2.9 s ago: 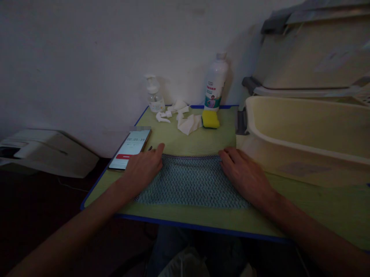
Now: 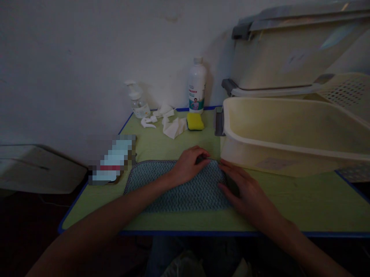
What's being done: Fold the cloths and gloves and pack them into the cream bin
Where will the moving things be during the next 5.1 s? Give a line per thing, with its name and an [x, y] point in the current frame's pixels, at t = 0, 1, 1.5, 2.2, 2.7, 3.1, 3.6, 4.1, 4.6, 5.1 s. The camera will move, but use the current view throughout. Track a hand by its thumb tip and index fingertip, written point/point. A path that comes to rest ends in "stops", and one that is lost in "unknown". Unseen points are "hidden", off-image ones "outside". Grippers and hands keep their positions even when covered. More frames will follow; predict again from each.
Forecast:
blue-grey mesh cloth: [179, 191] [179, 189] [180, 189] [180, 190] [179, 186] [178, 187] [178, 187] [178, 186] [181, 173] [187, 172]
left hand: [207, 159]/[209, 158] [206, 158]/[209, 160] [207, 161]/[208, 161] [206, 159]/[206, 154] [183, 203]/[195, 181] [155, 209]/[165, 183] unknown
right hand: [222, 181]/[215, 166] [219, 175]/[210, 169] [221, 175]/[212, 173] [221, 179]/[207, 170] [214, 184]/[209, 165] [209, 206]/[204, 173] [219, 203]/[208, 198] [223, 187]/[208, 191] [199, 154]/[191, 157] [188, 184]/[179, 181]

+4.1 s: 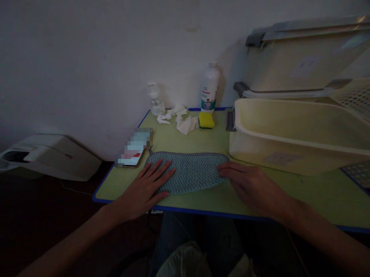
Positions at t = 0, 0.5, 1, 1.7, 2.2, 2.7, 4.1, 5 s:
blue-grey mesh cloth: [191, 173] [195, 162] [199, 163] [198, 166] [198, 164] [199, 164] [199, 165] [197, 167]
left hand: [167, 191]/[176, 170] [204, 195]/[199, 166] [191, 172]/[195, 160] [183, 175]/[194, 160] [180, 164]/[194, 160] [183, 155]/[183, 164] [180, 158]/[181, 157] [188, 159]/[196, 157]
right hand: [232, 174]/[218, 178] [214, 142]/[206, 147] [202, 168]/[193, 167] [197, 185]/[185, 179] [196, 184]/[183, 181] [197, 184]/[185, 180] [198, 190]/[185, 188] [209, 174]/[198, 170]

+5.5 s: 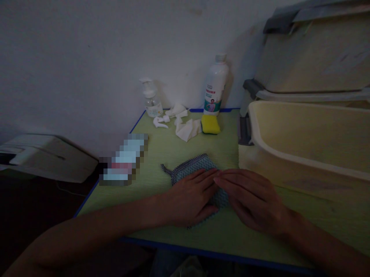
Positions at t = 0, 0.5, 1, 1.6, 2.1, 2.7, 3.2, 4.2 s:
left hand: [219, 211]/[223, 186] [221, 222]/[222, 185] [220, 230]/[227, 196] [230, 268]/[242, 209] outside/[248, 220] outside/[250, 248] outside/[231, 249] [207, 198]/[208, 165]
right hand: [231, 190]/[215, 184] [206, 188]/[201, 165] [203, 186]/[198, 161] [202, 188]/[197, 160] [202, 183]/[197, 161] [201, 183]/[197, 161] [204, 182]/[198, 160] [209, 189]/[205, 168]

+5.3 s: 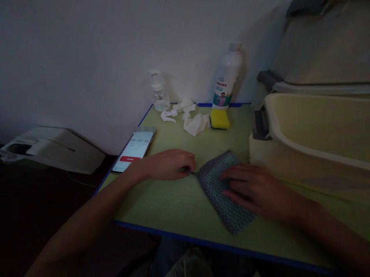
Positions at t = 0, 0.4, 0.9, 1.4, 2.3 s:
left hand: [187, 170]/[189, 177] [183, 172]/[190, 180] [197, 178]/[198, 179] [204, 178]/[201, 183] [206, 178]/[208, 182]
right hand: [223, 189]/[225, 193] [209, 211]/[201, 199] [212, 193]/[216, 195] [221, 182]/[224, 189] [233, 178]/[236, 190]

